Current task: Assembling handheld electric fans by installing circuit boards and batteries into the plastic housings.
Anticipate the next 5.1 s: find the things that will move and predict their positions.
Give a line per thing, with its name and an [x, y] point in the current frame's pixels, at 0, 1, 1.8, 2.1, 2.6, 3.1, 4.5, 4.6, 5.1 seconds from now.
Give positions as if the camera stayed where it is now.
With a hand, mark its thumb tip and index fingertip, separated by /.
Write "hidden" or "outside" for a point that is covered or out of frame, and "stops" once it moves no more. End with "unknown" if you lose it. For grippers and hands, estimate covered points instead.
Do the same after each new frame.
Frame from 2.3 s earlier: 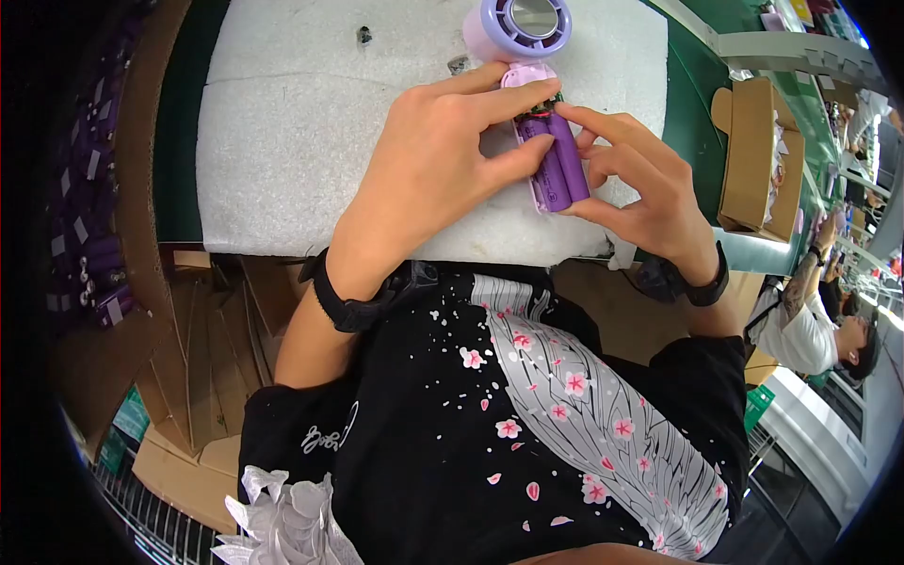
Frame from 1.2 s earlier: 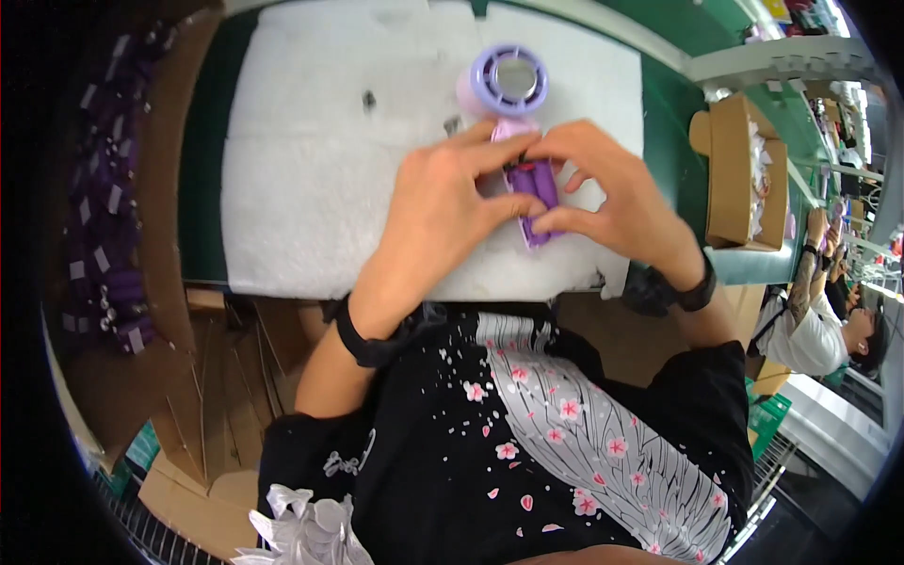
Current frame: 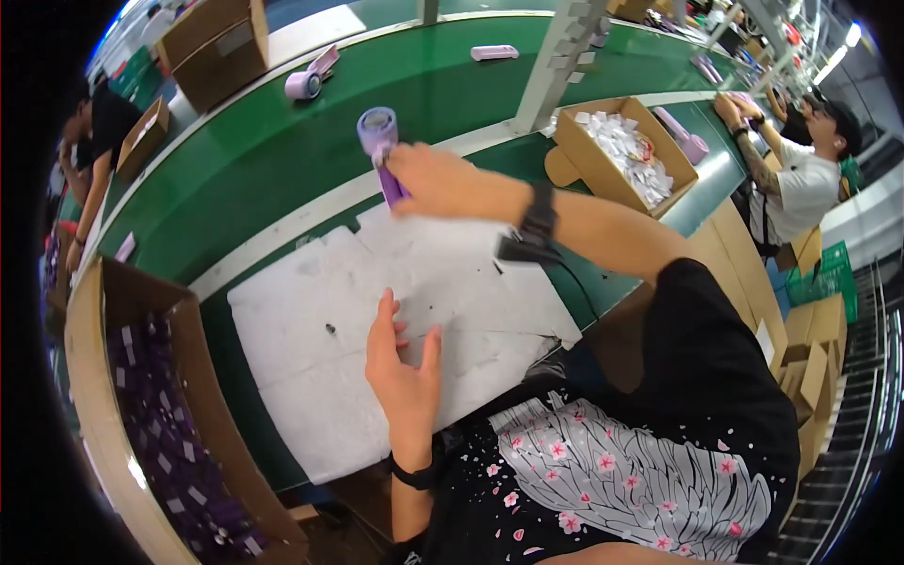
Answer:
lilac handheld fan with batteries: [384, 155] [449, 50] stops
lilac handheld fan with open housing: [312, 75] [341, 68] [478, 201] [516, 222] [442, 287] [407, 315] [441, 304] stops
pair of lilac fan housings: hidden hidden hidden hidden hidden hidden [639, 169] [593, 201] [565, 205]
small green circuit board: hidden hidden [466, 208] [504, 221] [437, 308] [406, 336] [434, 324] stops
left hand: [437, 333]/[392, 292] [482, 357]/[468, 334] [434, 333]/[429, 318] [426, 333]/[420, 316] [447, 343]/[422, 298] [407, 363]/[387, 325] [440, 341]/[434, 301] [438, 340]/[431, 300] [437, 345]/[426, 309]
right hand: [405, 215]/[395, 169] [347, 62]/[345, 51] [474, 222]/[455, 189] [524, 244]/[499, 211] [515, 285]/[486, 250] [692, 74]/[687, 68] [620, 151]/[610, 105] [547, 187]/[537, 136] [653, 60]/[667, 42]

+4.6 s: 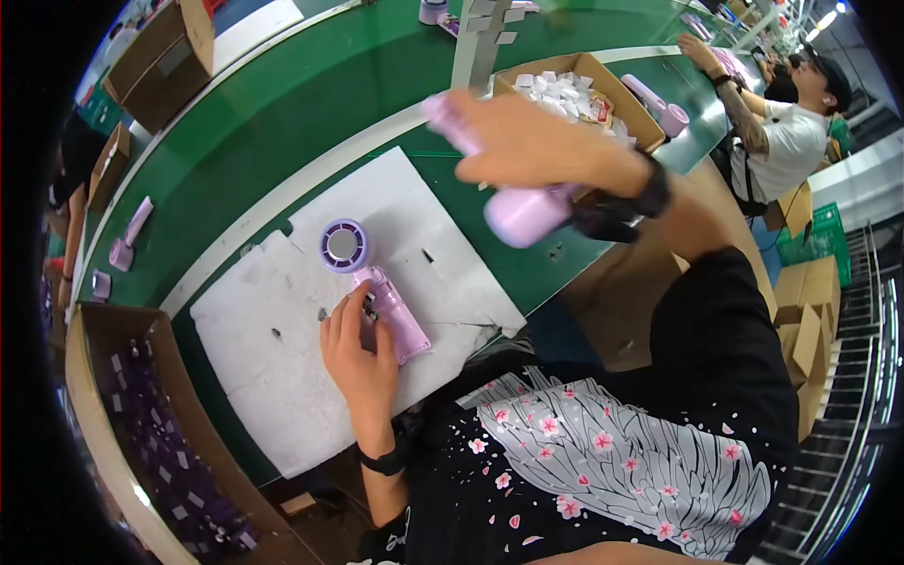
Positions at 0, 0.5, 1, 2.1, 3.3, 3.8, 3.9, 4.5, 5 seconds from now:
lilac handheld fan with open housing: [373, 288] [370, 289] [398, 293] [371, 308] [377, 318] [377, 318] [377, 318] [380, 317] [376, 287]
lilac fan housing: hidden hidden [709, 63] hidden hidden [482, 231] stops
lilac fan housing: [130, 236] [130, 236] [130, 236] [130, 236] [465, 171] [429, 177] stops
purple two-cell battery pack: hidden hidden hidden hidden hidden hidden hidden [395, 296] [446, 253]
small green circuit board: [370, 307] [369, 309] [404, 310] [379, 328] [366, 335] [366, 335] [366, 335] [373, 340] [356, 314]
left hand: [379, 324]/[367, 287] [380, 329]/[365, 295] [418, 317]/[398, 288] [403, 334]/[378, 311] [372, 342]/[315, 306] [194, 374]/[185, 371] [198, 370]/[194, 362] [378, 355]/[350, 315] [359, 333]/[357, 314]
right hand: [468, 164]/[458, 112] [596, 16]/outside [702, 66]/[702, 65] [234, 172]/[218, 150] [515, 178]/[497, 138] [438, 286]/[402, 263] [436, 283]/[401, 246] [387, 320]/[386, 298] [429, 272]/[433, 251]

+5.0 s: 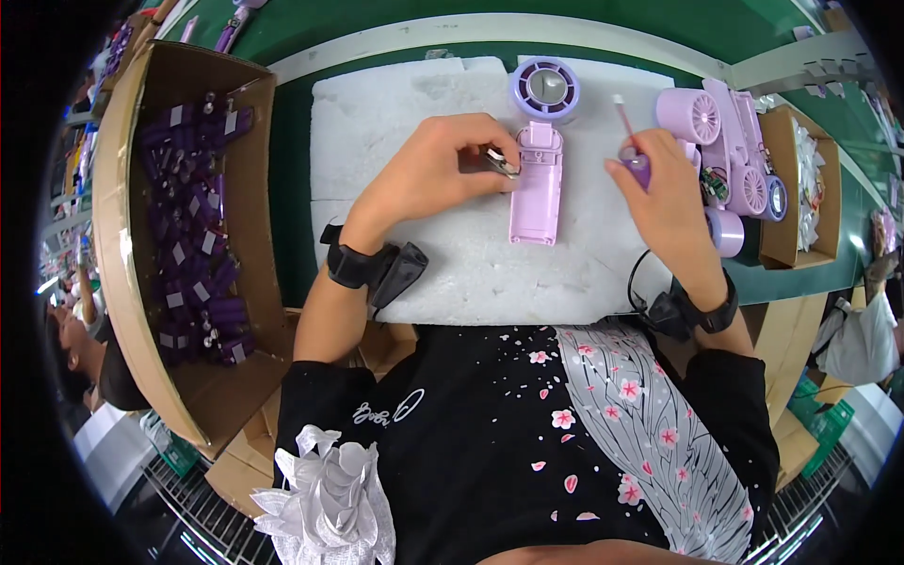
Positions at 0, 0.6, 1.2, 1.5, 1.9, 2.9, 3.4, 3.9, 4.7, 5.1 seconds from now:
lilac handheld fan with open housing: [540, 148] [569, 150] [582, 151] [568, 166] [542, 153] [555, 158] [559, 158] [557, 155] [530, 135] [538, 136]
purple two-cell battery pack: [637, 168] [589, 201] [603, 203] [586, 225] [573, 201] [595, 191] [604, 190] [601, 187] [613, 189] [610, 185]
small green circuit board: [500, 162] [537, 174] [556, 185] [545, 185] [521, 179] [550, 169] [555, 169] [553, 167] [541, 147] [543, 149]
left hand: [496, 185]/[507, 165] [525, 190]/[537, 170] [543, 190]/[563, 176] [528, 210]/[546, 200] [512, 198]/[525, 159] [525, 187]/[550, 143] [523, 189]/[552, 143] [530, 187]/[552, 145] [516, 166]/[542, 146] [525, 166]/[540, 137]
right hand: [607, 172]/[624, 156] [565, 187]/[563, 170] [588, 196]/[584, 178] [570, 211]/[566, 195] [541, 178]/[548, 150] [560, 175]/[561, 150] [563, 174]/[572, 152] [564, 172]/[572, 151] [582, 163]/[590, 167] [559, 172]/[563, 167]

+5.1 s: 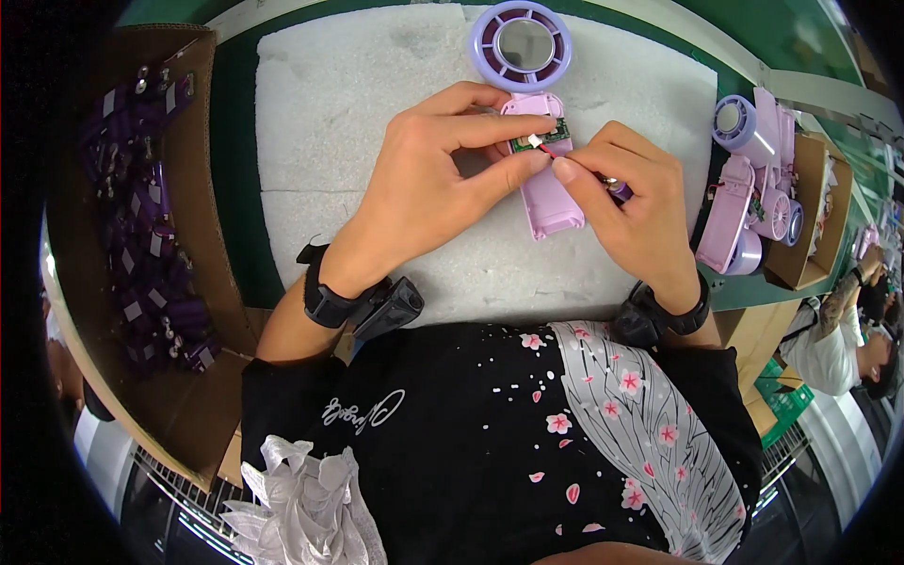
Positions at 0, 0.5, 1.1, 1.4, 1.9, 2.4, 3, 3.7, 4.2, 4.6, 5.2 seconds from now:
purple two-cell battery pack: [617, 189] [615, 184] [614, 183] [614, 186] [607, 194] [613, 186] [614, 176] [621, 167] [609, 183] [614, 174] [615, 164]
small green circuit board: [541, 136] [539, 136] [539, 135] [541, 133] [543, 133] [543, 132] [545, 131] [543, 131] [544, 131] [542, 150] [541, 155]
right hand: [560, 169]/[564, 161] [558, 171]/[557, 160] [557, 172]/[557, 159] [554, 173]/[555, 161] [554, 173]/[555, 164] [558, 172]/[558, 163] [558, 172]/[559, 163] [565, 168]/[563, 158] [557, 162]/[557, 150] [553, 163]/[555, 122] [550, 167]/[553, 123]

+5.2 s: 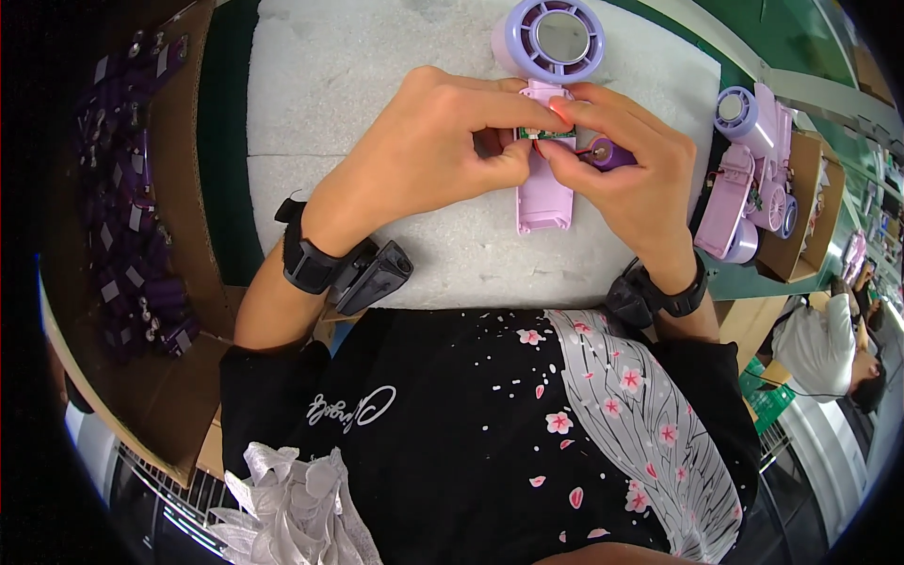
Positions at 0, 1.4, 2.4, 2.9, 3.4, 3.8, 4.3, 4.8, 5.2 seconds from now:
purple two-cell battery pack: [609, 154] [602, 136] [604, 136] [608, 136] [608, 140] [602, 145] [596, 193] [603, 202] [598, 205]
small green circuit board: [545, 131] [539, 108] [540, 107] stops
white adhesive backing paper: hidden [614, 142] [614, 143] [620, 141] [855, 253] hidden hidden hidden hidden
left hand: [513, 142]/[553, 118] [506, 128]/[550, 99] [516, 125]/[553, 98] unknown
right hand: [552, 145]/[559, 100] [621, 170]/[619, 156] [621, 168]/[625, 160] [636, 166]/[640, 158] [846, 228]/[849, 222] [595, 172]/[587, 116] [590, 208]/[584, 167] [614, 262]/[583, 132] [595, 276]/[582, 153]

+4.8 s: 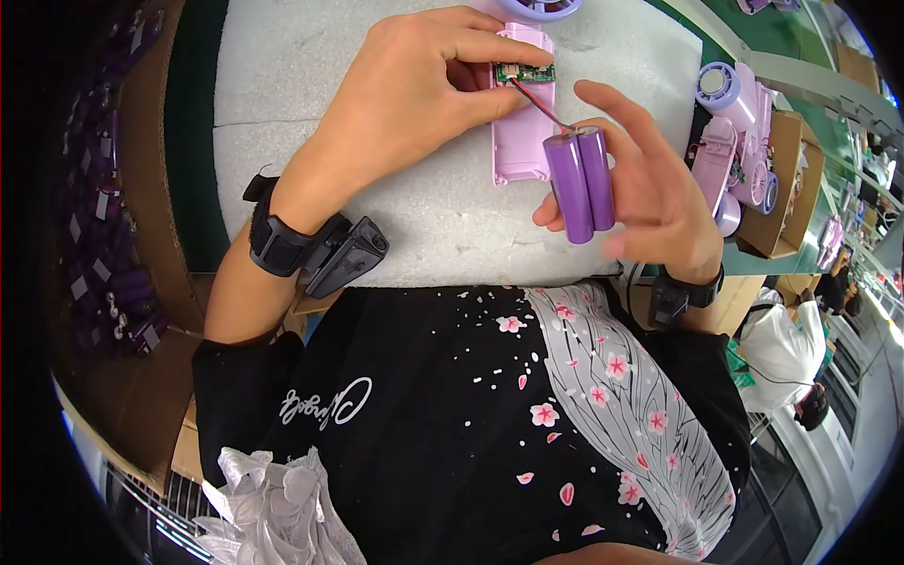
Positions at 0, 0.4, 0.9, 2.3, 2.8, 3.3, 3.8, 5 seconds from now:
lilac handheld fan with open housing: [525, 64] [525, 64] [525, 63] [523, 55] [527, 55] [523, 55] [510, 45] [461, 64]
purple two-cell battery pack: [581, 184] [575, 186] [538, 172] [537, 141] [544, 138] [537, 133] [507, 114] [439, 135]
small green circuit board: [524, 72] [524, 73] [527, 74] [532, 66] [535, 67] [523, 68] [507, 53] [459, 81]
left hand: [499, 95]/[536, 56] [498, 91]/[539, 56] [503, 90]/[537, 58] [506, 82]/[543, 60] [504, 78]/[542, 52] [500, 105]/[536, 58] [489, 107]/[515, 46] [457, 126]/[475, 61]
right hand: [599, 232]/[562, 100] [578, 251]/[561, 121] [552, 216]/[544, 127] [554, 179]/[538, 125] [555, 179]/[575, 147] [545, 172]/[573, 136] [529, 157]/[551, 98] [476, 180]/[499, 111]

